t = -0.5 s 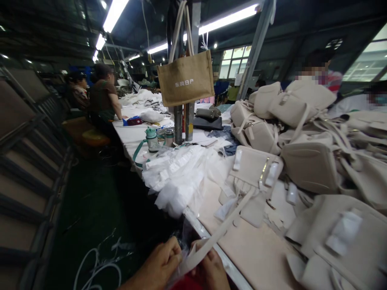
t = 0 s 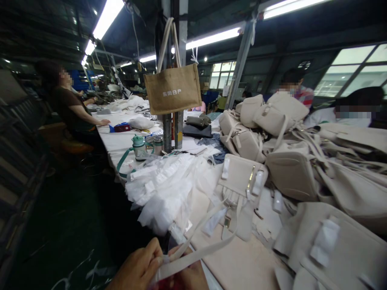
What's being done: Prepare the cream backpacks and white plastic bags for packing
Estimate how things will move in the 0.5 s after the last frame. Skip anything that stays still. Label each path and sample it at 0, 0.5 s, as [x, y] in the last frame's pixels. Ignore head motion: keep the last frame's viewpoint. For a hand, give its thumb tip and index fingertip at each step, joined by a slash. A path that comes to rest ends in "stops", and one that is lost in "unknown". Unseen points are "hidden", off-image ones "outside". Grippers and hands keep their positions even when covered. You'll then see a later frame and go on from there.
left hand: [161, 256]/[160, 266] [176, 238]/[177, 245]
right hand: [176, 255]/[172, 255] [199, 252]/[197, 242]

